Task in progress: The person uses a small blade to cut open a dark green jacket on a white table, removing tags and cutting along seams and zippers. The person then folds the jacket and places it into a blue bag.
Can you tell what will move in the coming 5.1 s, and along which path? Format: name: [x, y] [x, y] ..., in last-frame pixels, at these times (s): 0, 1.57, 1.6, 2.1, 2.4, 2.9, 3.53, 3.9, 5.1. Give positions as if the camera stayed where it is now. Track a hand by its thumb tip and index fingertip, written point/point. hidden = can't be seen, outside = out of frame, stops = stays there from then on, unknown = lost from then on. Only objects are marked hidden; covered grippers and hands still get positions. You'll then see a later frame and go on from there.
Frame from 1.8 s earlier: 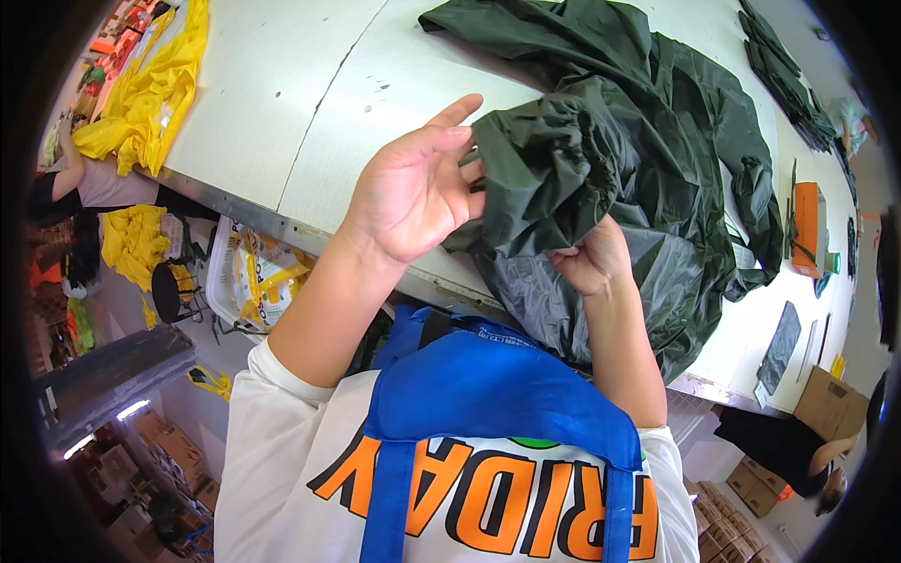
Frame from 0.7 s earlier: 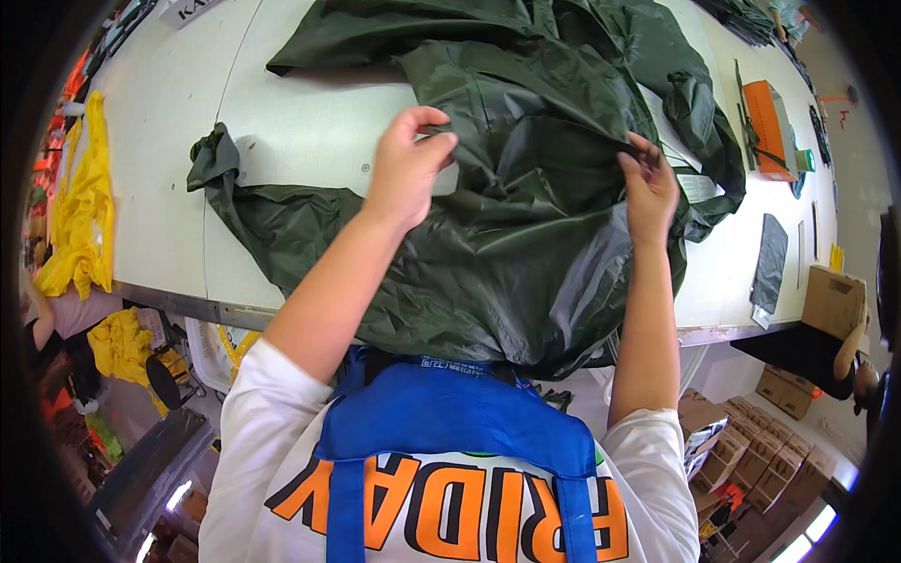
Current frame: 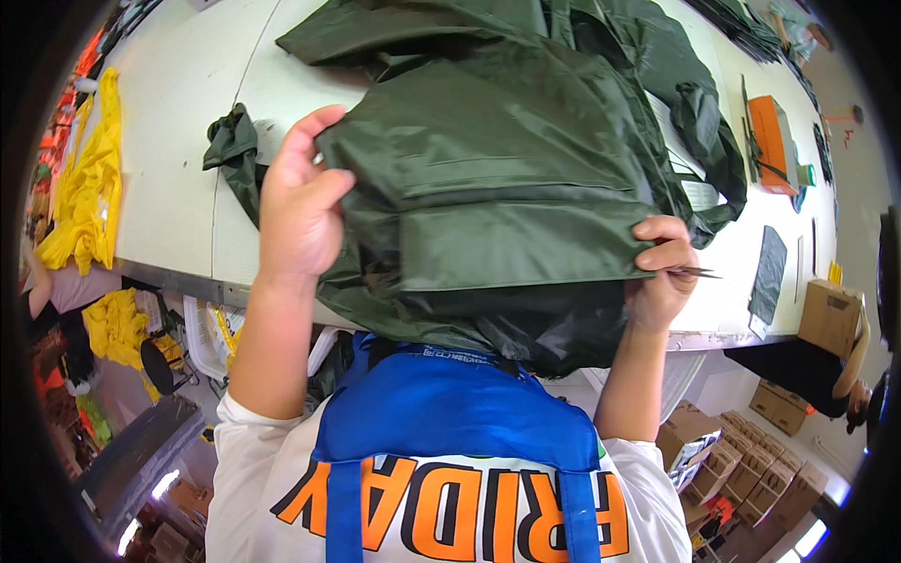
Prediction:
dark green rain jacket: [500, 176] [506, 160] [501, 157] [492, 160] [495, 159] [491, 166] [492, 165] [493, 166] [519, 174]
small metal thread snips: [687, 272] [558, 285] [572, 268] [651, 194] [619, 234] [572, 250] [600, 239] [581, 233] [586, 337]
left hand: [349, 175]/[341, 108] [551, 159]/[549, 146] [538, 166]/[544, 149] [498, 158]/[523, 145] [496, 162]/[529, 161] [544, 187]/[536, 168] [536, 174]/[538, 162] [540, 182]/[540, 164] [423, 203]/[416, 148]
right hand: [635, 260]/[642, 265] [564, 263]/[565, 251] [563, 264]/[564, 250] [629, 202]/[632, 183] [603, 231]/[601, 217] [545, 243]/[552, 217] [582, 254]/[599, 221] [568, 249]/[585, 222] [576, 306]/[589, 299]

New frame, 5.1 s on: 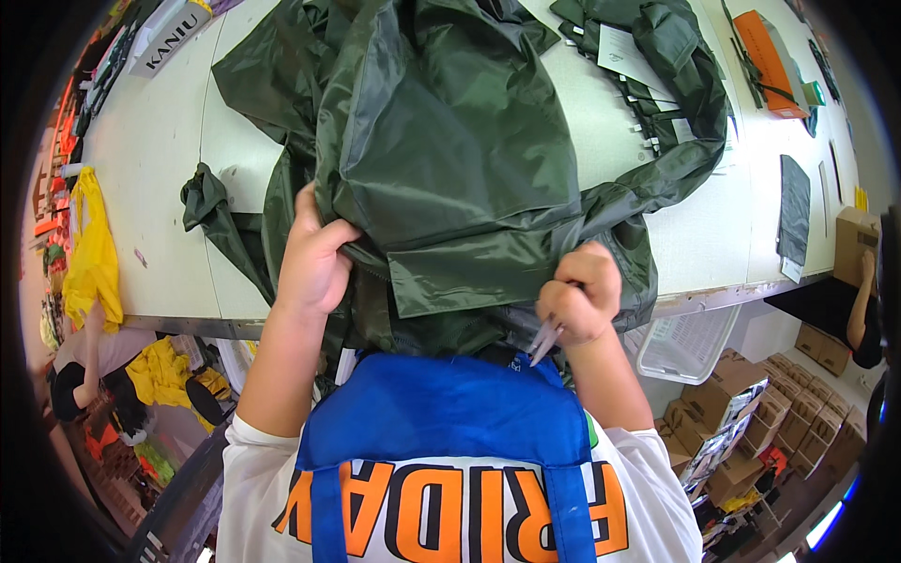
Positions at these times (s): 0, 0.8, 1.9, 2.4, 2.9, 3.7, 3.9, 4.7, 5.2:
dark green rain jacket: [436, 169] [452, 167] [450, 185] [418, 183] [377, 205] [336, 237] [335, 238] [344, 202] [399, 174]
small metal thread snips: [546, 338] [755, 128] [640, 285] [622, 294] [596, 307] [524, 359] [518, 351] hidden hidden
left hand: [351, 225]/[339, 169] [473, 258]/[490, 215] [525, 277]/[559, 183] [467, 281]/[475, 279] [425, 286]/[450, 264] [431, 344]/[444, 319] [435, 349]/[444, 320] [401, 280]/[396, 263] [324, 201]/[286, 158]
right hand: [532, 302]/[544, 294] [736, 114]/[718, 89] [620, 273]/[602, 236] [635, 280]/[608, 254] [540, 322]/[537, 264] [504, 380]/[539, 349] [500, 368]/[535, 351] [483, 353]/[512, 351] [662, 181]/[670, 170]

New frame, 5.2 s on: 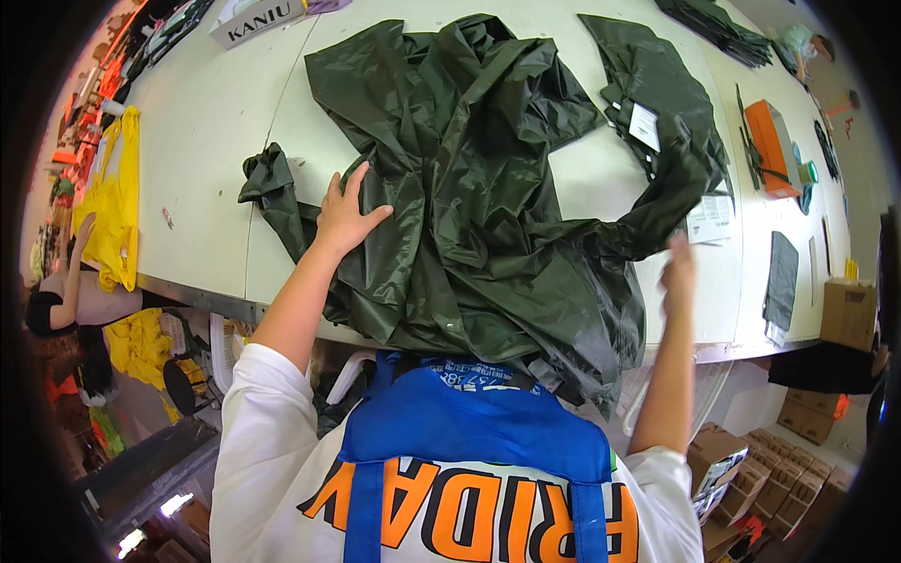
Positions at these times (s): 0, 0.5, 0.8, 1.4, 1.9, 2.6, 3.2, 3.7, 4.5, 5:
dark green rain jacket: [465, 204] [508, 210] [527, 202] [511, 224] [506, 170] [462, 199] [462, 194] [459, 195] [449, 182] [470, 177]
small metal thread snips: hidden [752, 302] [841, 151] hidden hidden [579, 169] [592, 118] [560, 140] [579, 176] [591, 202]
left hand: [389, 212]/[361, 164] [283, 222]/[265, 194] [444, 326]/[441, 294] [389, 189]/[376, 165] [250, 238]/[241, 219] [484, 22]/outside [553, 185]/[539, 163] [538, 211]/[544, 192] [545, 206]/[540, 168] [557, 221]/[565, 180]
right hand: [671, 243]/[678, 236] [736, 281]/[741, 283] [819, 136]/[836, 140] [543, 102]/[558, 90] [730, 118]/[726, 109] [559, 187]/[574, 196] [573, 128]/[579, 130] [538, 152]/[506, 126] [612, 144]/[614, 115] [599, 221]/[607, 186]

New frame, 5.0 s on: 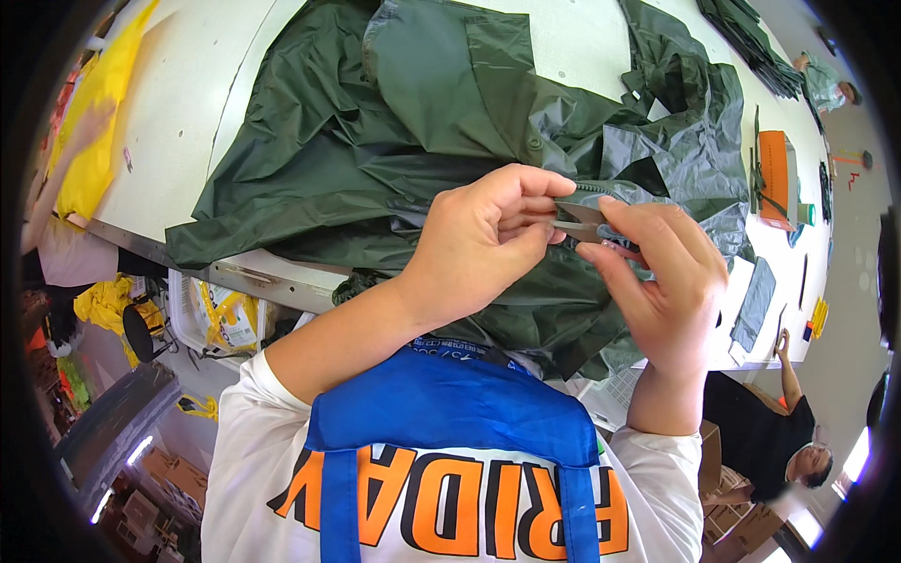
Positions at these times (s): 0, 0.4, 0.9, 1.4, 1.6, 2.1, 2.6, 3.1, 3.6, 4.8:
dark green rain jacket: [450, 162] [457, 165] [453, 161] [431, 170] [436, 180] [447, 186] [428, 196] [437, 190] [444, 189] [449, 186]
small metal thread snips: [591, 225] [588, 230] [602, 200] [601, 218] [540, 215] [509, 198] [485, 185] [462, 205] [493, 189] [507, 228]
left hand: [545, 233]/[564, 186] [547, 240]/[569, 201] [525, 208]/[519, 193] [511, 222]/[507, 201] [521, 246]/[498, 216] [371, 210]/[364, 209] [415, 263]/[402, 236] [419, 243]/[427, 233] [439, 232]/[430, 218] [457, 239]/[453, 233]
right hand: [595, 249]/[615, 214] [607, 254]/[620, 225] [572, 221]/[590, 209] [566, 219]/[548, 163] [541, 229]/[528, 216] [642, 53]/[632, 47] [493, 201]/[486, 193] [470, 234]/[469, 235] [480, 222]/[476, 222] [509, 238]/[511, 211]

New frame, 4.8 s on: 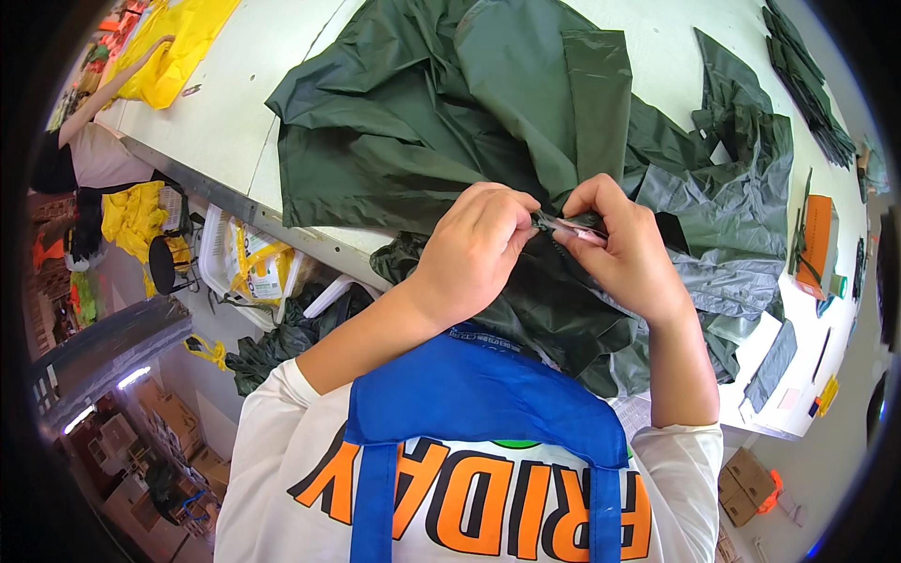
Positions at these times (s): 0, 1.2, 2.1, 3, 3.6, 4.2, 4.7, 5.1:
dark green rain jacket: [528, 176] [532, 174] [598, 226] [568, 203] [516, 204] [536, 209] [529, 195] [542, 200]
small metal thread snips: [574, 228] [590, 230] [726, 351] [653, 281] [482, 163] [710, 324] [687, 285] [682, 286]
left hand: [524, 229]/[525, 220] [553, 250]/[551, 236] [423, 82]/[439, 76] [384, 106]/[389, 87] [400, 111]/[402, 68] [293, 87]/[290, 66] [601, 244]/[609, 224] [591, 238]/[589, 231]
right hand: [573, 238]/[581, 212] [577, 246]/[588, 228] [728, 351]/[731, 345] [742, 292]/[745, 285] [471, 172]/[497, 177] [702, 327]/[703, 333] [671, 293]/[675, 287] [663, 290]/[668, 294]

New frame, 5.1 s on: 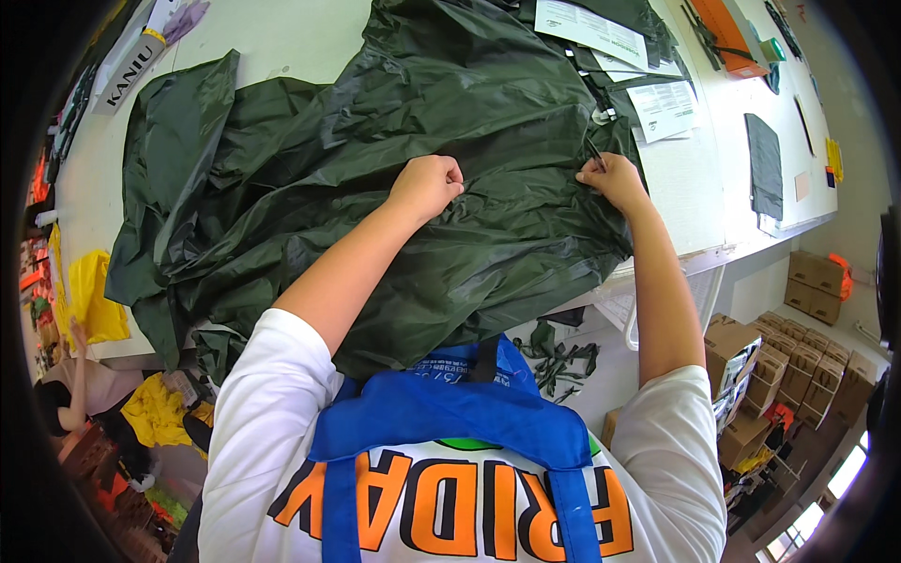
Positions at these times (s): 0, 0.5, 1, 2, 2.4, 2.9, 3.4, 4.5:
dark green rain jacket: [394, 190] [391, 192] [387, 194] [406, 180] [391, 185] [381, 182] [338, 207] [407, 196]
small metal thread snips: [595, 159] [599, 165] [599, 166] [595, 181] [587, 184] [490, 192] [506, 182] [601, 191]
left hand: [459, 188]/[454, 183] [456, 226]/[452, 222] [464, 190]/[460, 183] [450, 204]/[439, 197] [449, 212]/[443, 210] [393, 214]/[385, 208] [341, 233]/[339, 219] [320, 228]/[313, 219]
right hand: [579, 177]/[589, 177] [580, 178]/[591, 178] [581, 178]/[592, 179] [581, 186]/[587, 177] [576, 187]/[577, 174] [477, 201]/[491, 191] [487, 196]/[512, 189] [583, 193]/[594, 185]

